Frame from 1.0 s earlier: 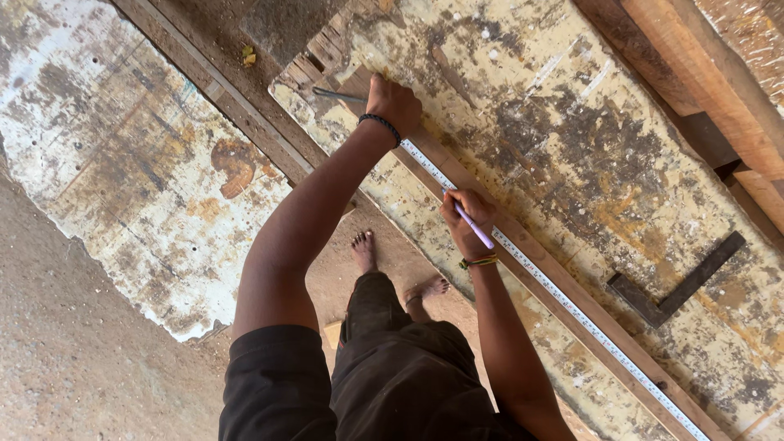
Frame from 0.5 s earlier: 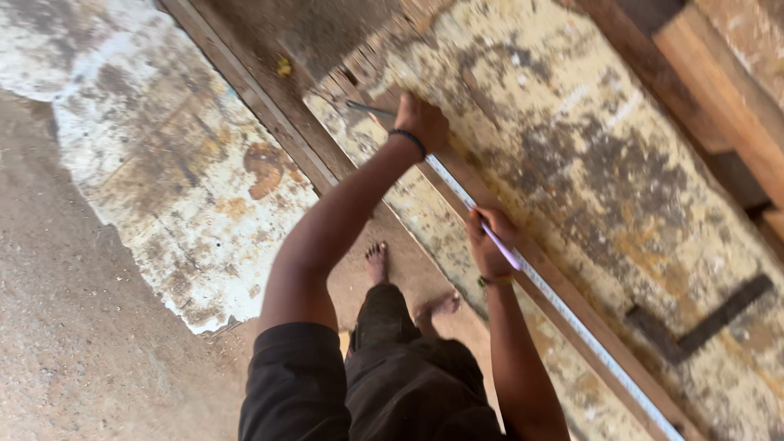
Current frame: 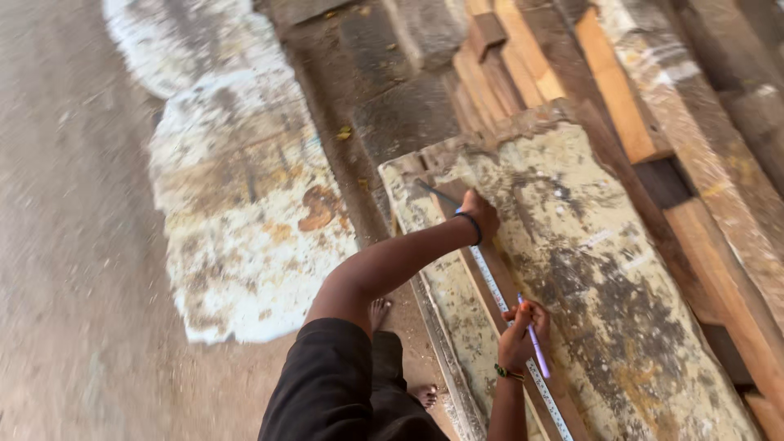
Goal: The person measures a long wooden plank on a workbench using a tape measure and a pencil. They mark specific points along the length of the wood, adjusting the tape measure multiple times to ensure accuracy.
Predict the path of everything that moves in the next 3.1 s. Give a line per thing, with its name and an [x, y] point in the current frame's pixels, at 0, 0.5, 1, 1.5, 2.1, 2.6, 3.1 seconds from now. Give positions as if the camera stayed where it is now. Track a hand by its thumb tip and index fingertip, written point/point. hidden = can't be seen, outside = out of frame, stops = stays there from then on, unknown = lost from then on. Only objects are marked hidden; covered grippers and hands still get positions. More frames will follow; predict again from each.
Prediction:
purple pencil: [535, 343] [550, 351] [534, 335] [527, 320] [534, 366] [511, 332] [513, 337]
left hand: [487, 230]/[482, 226] [486, 236]/[480, 238] [476, 234]/[473, 234] [480, 247]/[479, 241] [477, 247]/[477, 241] [473, 246]/[472, 244] [472, 255]/[473, 248]
right hand: [526, 307]/[525, 302] [548, 321]/[544, 318] [534, 302]/[531, 301] [526, 285]/[528, 283] [561, 343]/[564, 325] [507, 313]/[526, 310] [511, 315]/[518, 321]

